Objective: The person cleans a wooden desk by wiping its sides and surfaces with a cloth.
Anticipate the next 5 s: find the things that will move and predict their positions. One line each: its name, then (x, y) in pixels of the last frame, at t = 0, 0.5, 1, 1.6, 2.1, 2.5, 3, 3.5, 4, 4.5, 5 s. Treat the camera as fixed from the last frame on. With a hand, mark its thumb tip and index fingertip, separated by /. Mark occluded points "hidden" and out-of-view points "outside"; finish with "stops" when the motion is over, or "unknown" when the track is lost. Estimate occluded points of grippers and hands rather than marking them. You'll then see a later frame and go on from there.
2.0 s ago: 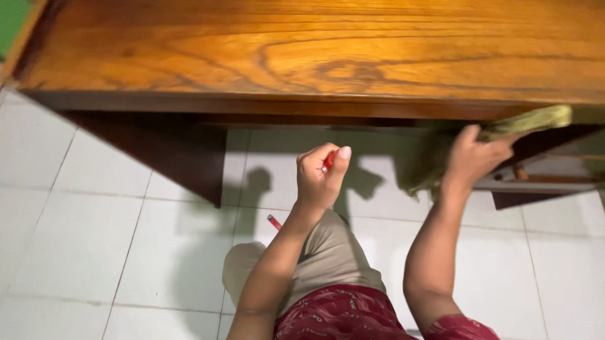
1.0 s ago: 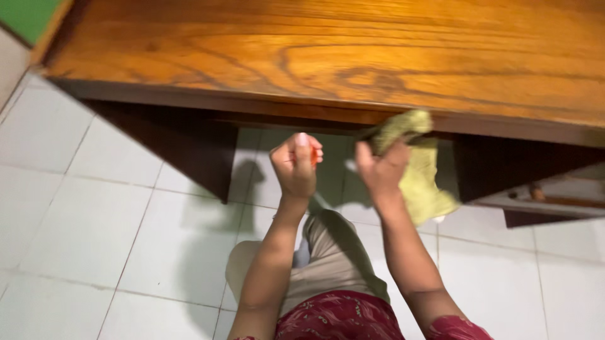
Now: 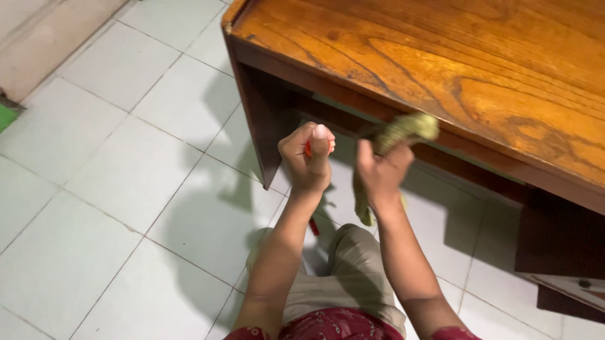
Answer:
olive-green cloth: (392, 135) (321, 119) (394, 150) (322, 121) (369, 119) (333, 120) (497, 145) (399, 110) (352, 115) (354, 150) (396, 196)
small orange-red spray bottle: (309, 149) (287, 177) (310, 188) (282, 184) (303, 181) (315, 177) (364, 155) (336, 155) (293, 143) (278, 122) (324, 99)
left hand: (321, 128)/(330, 145) (297, 155)/(310, 170) (325, 170)/(328, 187) (291, 160)/(305, 176) (317, 159)/(321, 181) (332, 158)/(334, 174) (383, 140)/(369, 168) (350, 136)/(356, 156) (313, 121)/(319, 144) (301, 95)/(298, 134) (361, 57)/(347, 130)
right hand: (369, 138)/(381, 130) (311, 138)/(327, 112) (363, 153)/(385, 138) (311, 136)/(331, 106) (343, 132)/(358, 113) (328, 130)/(342, 109) (485, 141)/(548, 133) (377, 116)/(388, 111) (327, 129)/(343, 125) (325, 164)/(344, 134) (346, 223)/(362, 193)

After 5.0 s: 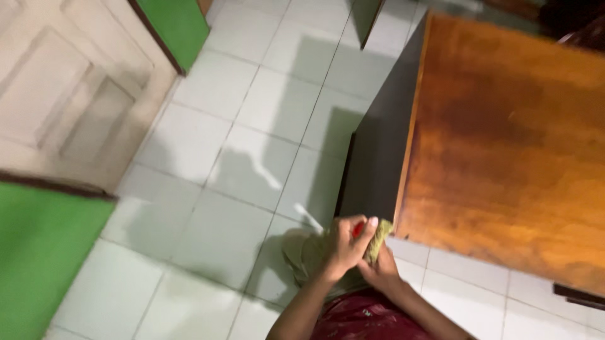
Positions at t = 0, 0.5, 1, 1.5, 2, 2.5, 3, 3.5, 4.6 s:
olive-green cloth: (376, 242) (422, 263) (400, 245) (380, 219) (395, 223) (405, 220) (405, 218) (402, 152) (403, 158)
small orange-red spray bottle: (358, 229) (412, 263) (371, 202) (367, 156) (408, 173) (418, 172) (413, 168) (407, 117) (393, 134)
left hand: (374, 220)/(367, 240) (439, 256)/(415, 271) (399, 197)/(366, 212) (391, 158)/(360, 162) (428, 181)/(401, 178) (439, 183)/(413, 181) (430, 177)/(410, 175) (423, 123)/(399, 122) (409, 141)/(387, 139)
right hand: (354, 257)/(361, 241) (401, 286)/(412, 256) (379, 249)/(402, 237) (358, 221)/(391, 215) (375, 217)/(416, 223) (390, 208)/(423, 231) (387, 206)/(421, 228) (379, 148)/(405, 153) (385, 153)/(417, 159)

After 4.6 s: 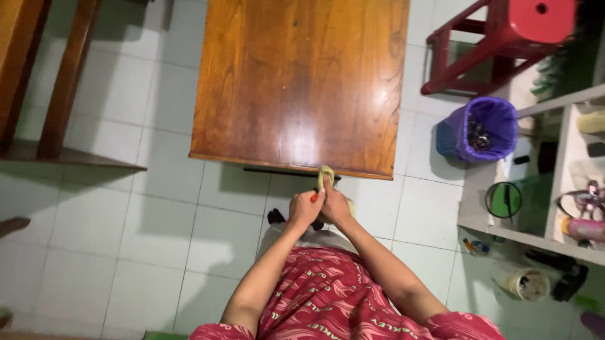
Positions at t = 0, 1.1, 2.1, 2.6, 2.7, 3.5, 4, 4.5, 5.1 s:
olive-green cloth: (325, 179) (230, 170) (376, 197) (372, 194) (351, 189) (235, 185) (305, 192) (317, 237) (325, 242)
small orange-red spray bottle: (314, 198) (222, 184) (318, 200) (303, 199) (290, 198) (221, 204) (242, 210) (286, 239) (307, 252)
left hand: (324, 190)/(316, 202) (230, 175)/(227, 185) (333, 197)/(319, 205) (317, 193)/(303, 204) (303, 193)/(290, 204) (229, 195)/(228, 206) (252, 202)/(242, 213) (293, 227)/(297, 235) (301, 229)/(311, 238)
right hand: (318, 193)/(328, 168) (230, 189)/(233, 165) (366, 203)/(385, 187) (359, 198)/(380, 185) (342, 194)/(361, 177) (233, 199)/(235, 179) (295, 199)/(308, 179) (321, 243)/(332, 223) (318, 253)/(331, 232)

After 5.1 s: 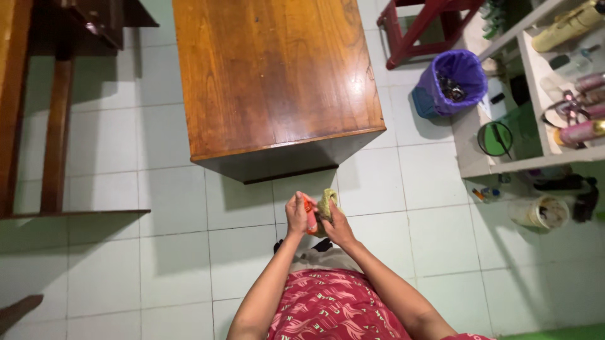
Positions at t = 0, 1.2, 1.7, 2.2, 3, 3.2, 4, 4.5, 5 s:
olive-green cloth: (326, 203) (335, 173) (338, 180) (345, 182) (353, 186) (352, 185) (337, 176) (342, 172) (347, 174)
small orange-red spray bottle: (310, 213) (318, 175) (331, 181) (337, 181) (347, 173) (349, 173) (328, 181) stops
left hand: (298, 192)/(310, 201) (317, 170)/(322, 175) (326, 174)/(333, 176) (339, 172)/(341, 178) (355, 169)/(351, 174) (357, 170)/(354, 175) (329, 171)/(330, 180) stops
right hand: (323, 216)/(328, 192) (332, 176)/(332, 168) (336, 177)/(339, 173) (341, 178)/(345, 175) (354, 172)/(358, 166) (355, 168)/(361, 161) (342, 158)/(349, 150) (347, 158)/(354, 151) (353, 154)/(361, 149)

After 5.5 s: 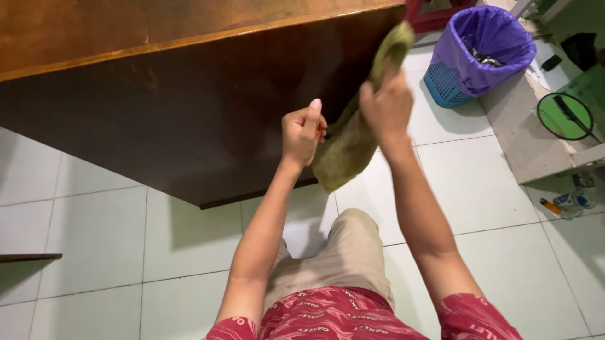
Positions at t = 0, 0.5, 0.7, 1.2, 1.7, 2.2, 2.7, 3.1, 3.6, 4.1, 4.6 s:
olive-green cloth: (359, 123) (354, 128) (337, 103) (336, 102) (349, 116) (349, 126) (355, 128) (354, 120) (353, 119) (354, 117) (337, 104)
right hand: (371, 80)/(385, 57) (359, 92)/(374, 68) (332, 114)/(339, 93) (331, 113)/(339, 93) (342, 111)/(354, 89) (356, 95)/(369, 71) (363, 90)/(376, 66) (360, 79)/(373, 64) (353, 83)/(365, 63) (350, 87)/(363, 65) (332, 108)/(339, 88)

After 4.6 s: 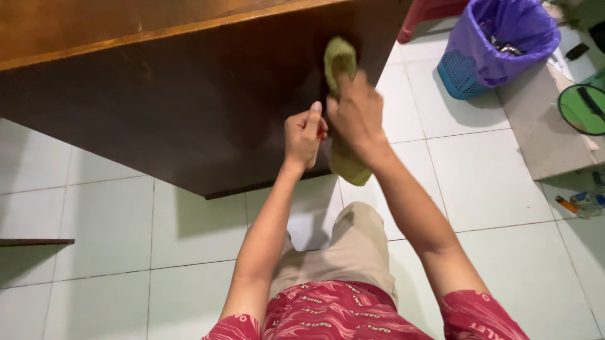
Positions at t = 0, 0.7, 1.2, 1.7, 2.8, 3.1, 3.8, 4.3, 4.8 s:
olive-green cloth: (338, 94) (355, 109) (346, 99) (348, 113) (345, 108) (339, 109) (345, 121) (339, 119) (335, 118)
small orange-red spray bottle: (320, 130) (317, 129) (323, 129) (338, 132) (315, 133) (319, 133) (306, 130) stops
left hand: (317, 104)/(324, 132) (315, 104)/(323, 131) (320, 105)/(326, 133) (338, 104)/(341, 128) (321, 114)/(326, 133) (322, 111)/(326, 132) (309, 110)/(318, 130) stops
right hand: (334, 99)/(341, 78) (354, 75)/(365, 60) (343, 97)/(348, 77) (344, 129)/(347, 120) (351, 108)/(355, 97) (337, 121)/(343, 111) (350, 101)/(354, 84) (341, 98)/(347, 86) (330, 107)/(339, 95)

